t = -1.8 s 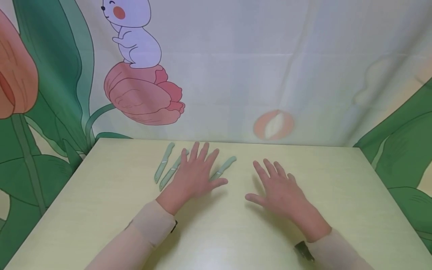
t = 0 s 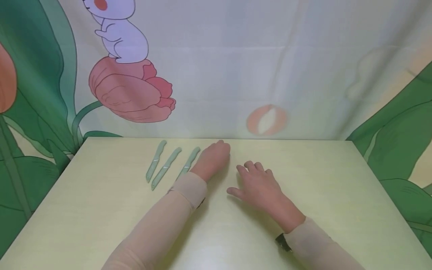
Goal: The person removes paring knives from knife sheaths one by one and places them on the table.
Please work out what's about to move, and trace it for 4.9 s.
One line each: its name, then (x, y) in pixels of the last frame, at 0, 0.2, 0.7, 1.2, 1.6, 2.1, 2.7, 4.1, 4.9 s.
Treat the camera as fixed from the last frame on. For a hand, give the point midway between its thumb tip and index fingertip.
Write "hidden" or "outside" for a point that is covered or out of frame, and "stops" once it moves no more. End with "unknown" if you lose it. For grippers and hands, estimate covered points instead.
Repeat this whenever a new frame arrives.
green-handled paring knife: hidden hidden hidden (219, 173) (220, 173) (222, 173) (226, 167) (229, 162) (228, 166)
green knife sheath: hidden hidden (210, 190) (223, 183) (224, 183) (226, 182) (231, 176) (242, 168) (242, 168)
left hand: (219, 153) (218, 151) (213, 150) (211, 151) (211, 151) (210, 152) (212, 146) (207, 146) (204, 154)
right hand: (227, 175) (226, 175) (223, 176) (222, 183) (222, 185) (225, 183) (230, 178) (242, 168) (242, 168)

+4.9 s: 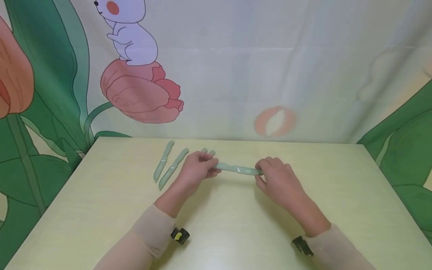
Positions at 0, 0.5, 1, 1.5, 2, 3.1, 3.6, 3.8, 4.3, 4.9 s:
green-handled paring knife: (236, 170) (236, 171) (235, 172) (236, 173) (236, 175) (236, 174) (236, 174) (236, 174) (236, 176) (237, 180)
green knife sheath: (250, 172) (250, 172) (250, 173) (249, 174) (250, 175) (250, 174) (249, 175) (249, 175) (249, 176) (251, 180)
left hand: (211, 156) (211, 159) (210, 162) (211, 163) (211, 162) (223, 167) (223, 170) (222, 171) (221, 172) (223, 177)
right hand: (249, 170) (249, 169) (247, 170) (247, 172) (247, 173) (248, 173) (246, 174) (246, 174) (246, 174) (239, 173)

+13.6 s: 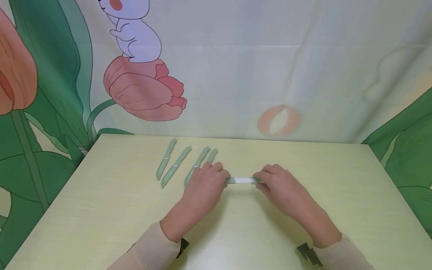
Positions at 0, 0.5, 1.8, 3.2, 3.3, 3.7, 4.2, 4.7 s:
green-handled paring knife: (235, 180) (233, 179) (242, 180) (282, 192) (284, 191) (284, 204) (284, 220) (287, 222)
green knife sheath: (258, 181) (260, 179) (288, 176) (299, 191) stops
left hand: (221, 178) (219, 177) (225, 175) (263, 188) (264, 188) (267, 189) (271, 191) (275, 190)
right hand: (247, 178) (250, 177) (271, 170) (283, 181) (283, 182) (281, 186) stops

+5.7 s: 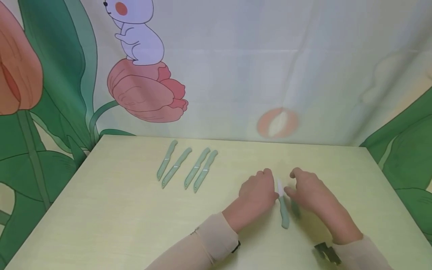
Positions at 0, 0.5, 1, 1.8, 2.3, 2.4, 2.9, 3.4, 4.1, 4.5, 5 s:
green paring knife with sheath: (206, 170) (206, 170) (206, 170) (206, 170) (212, 175) (214, 176) (220, 180) (222, 177) (224, 167) (228, 166) (231, 168)
left hand: (260, 183) (241, 171) (218, 159) (210, 151) (211, 150) (210, 150) (210, 151) (211, 151) (211, 148) (211, 146) (208, 151)
right hand: (276, 178) (263, 173) (247, 172) (235, 176) (230, 176) (227, 176) (220, 187) (225, 186) (231, 180) (236, 179) (241, 178)

